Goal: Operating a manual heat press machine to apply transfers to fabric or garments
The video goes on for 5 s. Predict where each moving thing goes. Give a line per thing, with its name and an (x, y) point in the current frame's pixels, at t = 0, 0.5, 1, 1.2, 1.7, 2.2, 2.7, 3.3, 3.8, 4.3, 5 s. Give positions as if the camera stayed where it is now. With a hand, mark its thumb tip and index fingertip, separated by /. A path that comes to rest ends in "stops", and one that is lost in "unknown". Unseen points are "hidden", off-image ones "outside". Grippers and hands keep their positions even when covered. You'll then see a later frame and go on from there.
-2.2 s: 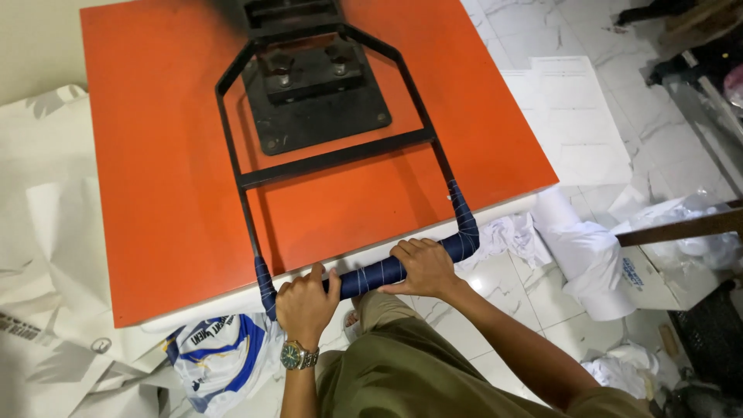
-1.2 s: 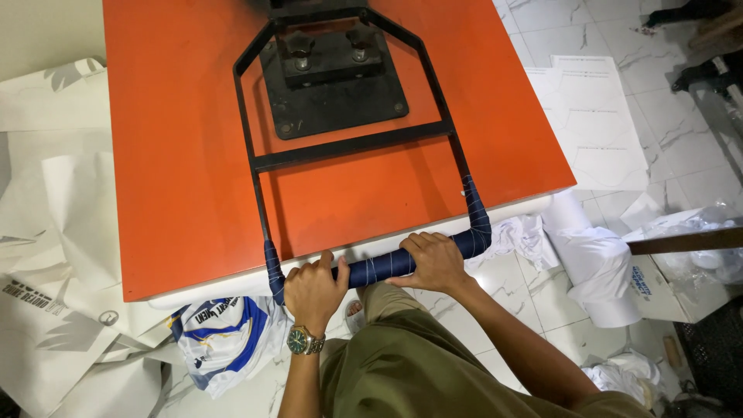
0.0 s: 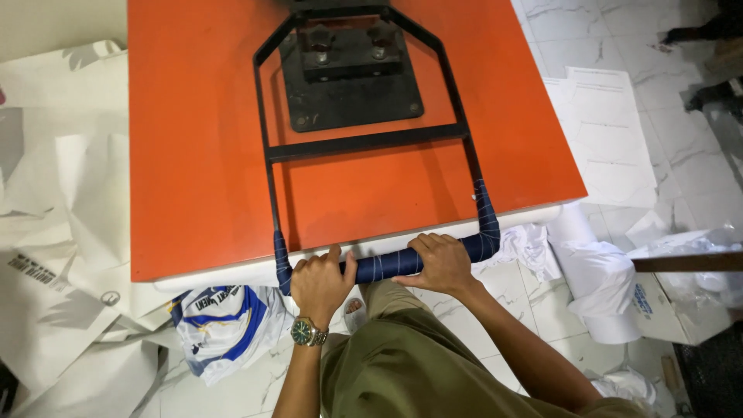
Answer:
left hand: (350, 256)/(337, 258) (349, 256)/(336, 256) (349, 254)/(336, 257) (349, 251)/(334, 259) (349, 251)/(334, 258) (349, 251)/(334, 259) (349, 251)/(334, 257) (349, 251)/(334, 259) (368, 259)/(341, 269) (364, 259)/(338, 267) (376, 311)/(387, 302)
right hand: (394, 280)/(411, 251) (394, 280)/(411, 251) (394, 281)/(411, 249) (391, 281)/(413, 248) (391, 281)/(414, 248) (390, 281)/(412, 248) (390, 281)/(412, 248) (391, 281)/(412, 248) (391, 284)/(411, 260) (392, 285)/(412, 260) (409, 285)/(433, 251)

